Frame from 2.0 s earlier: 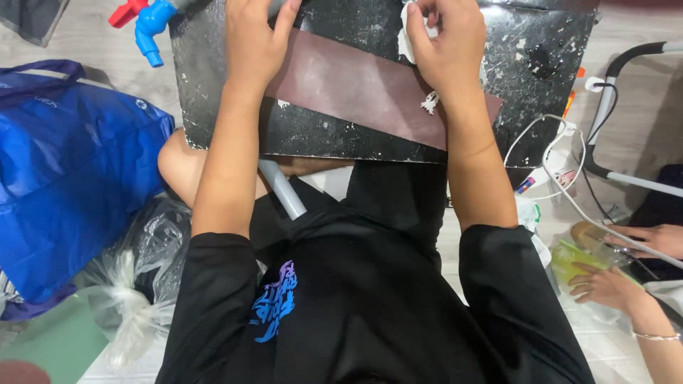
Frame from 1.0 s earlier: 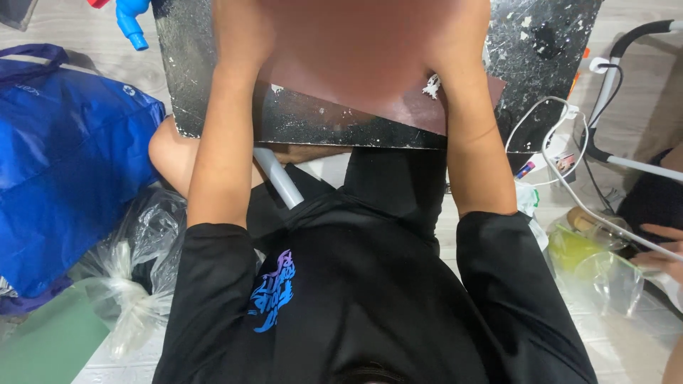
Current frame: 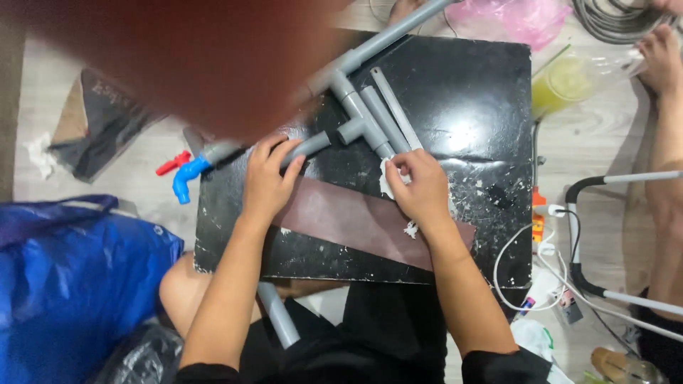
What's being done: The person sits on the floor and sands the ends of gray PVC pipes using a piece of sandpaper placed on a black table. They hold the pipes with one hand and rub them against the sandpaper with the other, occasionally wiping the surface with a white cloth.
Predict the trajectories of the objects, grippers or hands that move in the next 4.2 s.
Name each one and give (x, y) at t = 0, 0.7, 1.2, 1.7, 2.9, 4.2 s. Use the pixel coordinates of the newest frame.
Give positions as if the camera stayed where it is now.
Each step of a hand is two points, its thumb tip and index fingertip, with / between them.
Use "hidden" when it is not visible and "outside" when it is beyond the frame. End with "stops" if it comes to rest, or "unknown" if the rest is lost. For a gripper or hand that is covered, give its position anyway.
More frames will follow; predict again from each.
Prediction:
right hand: (385, 166)/(390, 170) (382, 165)/(387, 168) (380, 161)/(385, 163) (383, 172)/(387, 174) (387, 157)/(393, 162) (385, 152)/(389, 156)

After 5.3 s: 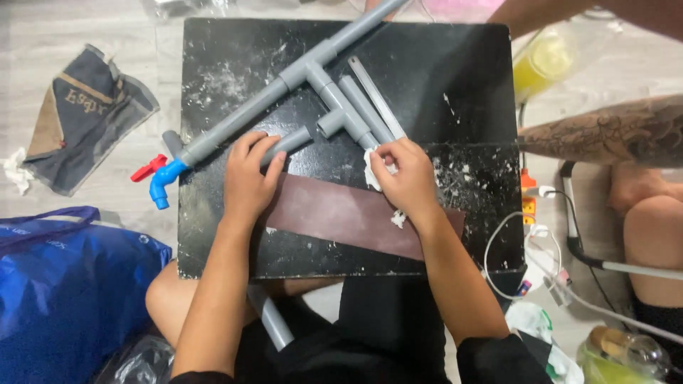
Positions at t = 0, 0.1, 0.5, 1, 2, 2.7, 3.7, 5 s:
crumpled white tissue cloth: (374, 169) (371, 170) (372, 175) (370, 174) (373, 177) (369, 177) (358, 197) (358, 197)
left hand: (283, 156)/(278, 142) (283, 157)/(278, 142) (286, 157)/(281, 144) (285, 159)/(279, 143) (287, 162)/(277, 144) (288, 162)/(279, 145) (287, 162)/(281, 144) (297, 157)/(292, 139)
right hand: (371, 157)/(375, 160) (371, 156)/(376, 159) (372, 158)/(376, 162) (375, 160)/(377, 163) (380, 157)/(380, 157) (377, 160)/(380, 142) (362, 160)/(363, 150) (361, 152)/(359, 145)

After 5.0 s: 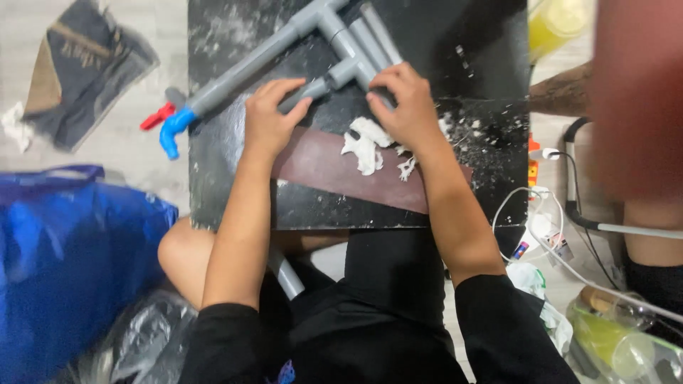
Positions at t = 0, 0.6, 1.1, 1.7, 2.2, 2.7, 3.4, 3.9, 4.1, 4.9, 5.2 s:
short gray PVC pipe: (299, 97) (296, 93) (295, 90) (300, 87) (300, 90) (297, 87) (298, 87) (294, 82) (295, 81) (296, 87) (296, 89)
left hand: (305, 101)/(300, 81) (304, 95)/(297, 78) (303, 95)/(297, 79) (307, 89)/(302, 76) stops

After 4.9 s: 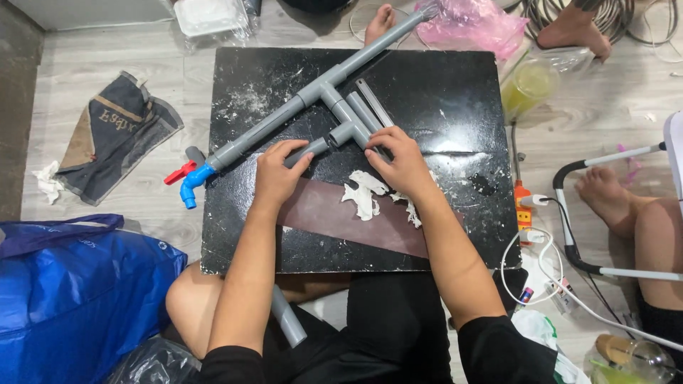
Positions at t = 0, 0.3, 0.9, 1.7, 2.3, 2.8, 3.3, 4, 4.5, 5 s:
crumpled white tissue cloth: (364, 193) (364, 193) (364, 193) (364, 186) (402, 188) (406, 158) (397, 167) (428, 160) (436, 159) (439, 163)
metal hacksaw blade: (381, 113) (381, 113) (381, 113) (381, 113) (381, 113) (378, 122) (384, 124) (396, 116) (405, 118) (413, 121)
left hand: (310, 155)/(306, 143) (310, 156)/(306, 145) (311, 157)/(307, 145) (318, 157)/(314, 145) (317, 159)/(314, 146) stops
right hand: (367, 152)/(367, 149) (367, 153)/(368, 149) (380, 142)/(379, 137) (361, 206)/(358, 190) (410, 201)/(416, 189) (422, 157)/(427, 145) (406, 175)/(404, 155) (430, 173)/(446, 139) (444, 168)/(457, 157) (439, 170)/(458, 167)

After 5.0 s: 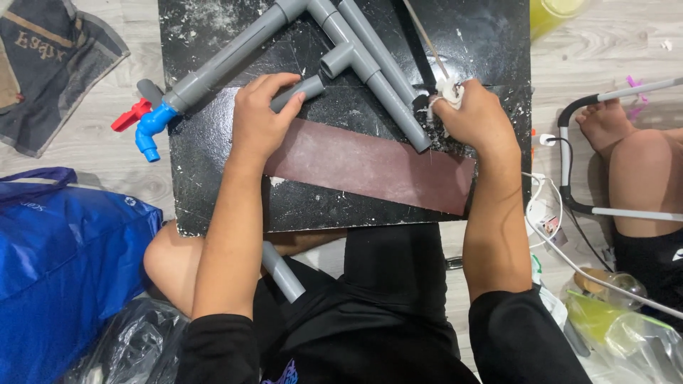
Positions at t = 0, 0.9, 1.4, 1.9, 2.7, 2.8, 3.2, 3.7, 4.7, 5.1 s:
short gray PVC pipe: (291, 96) (290, 96) (291, 94) (291, 95) (295, 103) (294, 107) (271, 88) stops
crumpled white tissue cloth: (448, 96) (386, 147) (372, 150) (371, 152) (379, 147) (372, 134) (336, 106) (330, 109) (301, 95) (308, 102)
metal hacksaw blade: (427, 41) (337, 78) (335, 81) (330, 81) (355, 70) (362, 58) (320, 39) (313, 56) (282, 54) (292, 53)
left hand: (300, 98)/(297, 79) (300, 98)/(295, 77) (306, 103)/(297, 84) (306, 103)/(297, 84) (313, 107)/(302, 87) (314, 106)/(304, 89) (343, 115)/(329, 90) (323, 108)/(322, 81) (301, 95)/(297, 65) (307, 100)/(305, 68)
right hand: (442, 103)/(462, 99) (381, 152)/(389, 134) (373, 149)/(381, 144) (370, 151)/(378, 134) (379, 145)/(371, 139) (373, 136)/(359, 122) (338, 112)/(338, 63) (339, 125)/(335, 70) (326, 143)/(331, 132) (334, 120)/(338, 117)

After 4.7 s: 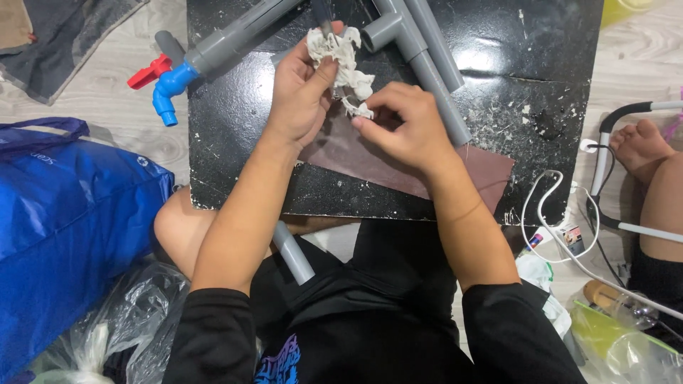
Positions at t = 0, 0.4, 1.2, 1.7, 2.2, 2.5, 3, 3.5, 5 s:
short gray PVC pipe: (295, 53) (295, 53) (295, 53) (295, 53) (295, 53) (295, 53) (334, 44) (341, 67) (342, 68)
crumpled white tissue cloth: (339, 64) (346, 73) (350, 86) (353, 86) (365, 106) (377, 110) (436, 94) (417, 135) (409, 136)
metal hacksaw blade: (321, 13) (332, 14) (348, 25) (347, 25) (369, 38) (372, 40) (435, 29) (380, 67) (376, 75)
left hand: (338, 64)/(339, 29) (344, 71)/(347, 34) (346, 88)/(361, 59) (358, 86)/(375, 52) (368, 118)/(390, 84) (356, 113)/(377, 54) (330, 70)/(319, 36) (342, 80)/(344, 52) (340, 83)/(326, 67)
right hand: (360, 122)/(366, 111) (373, 97)/(377, 95) (354, 117)/(363, 111) (364, 107)/(366, 87) (363, 122)/(350, 116) (370, 124)/(357, 104) (426, 94)/(416, 107) (410, 142)/(426, 144) (404, 148)/(414, 143)

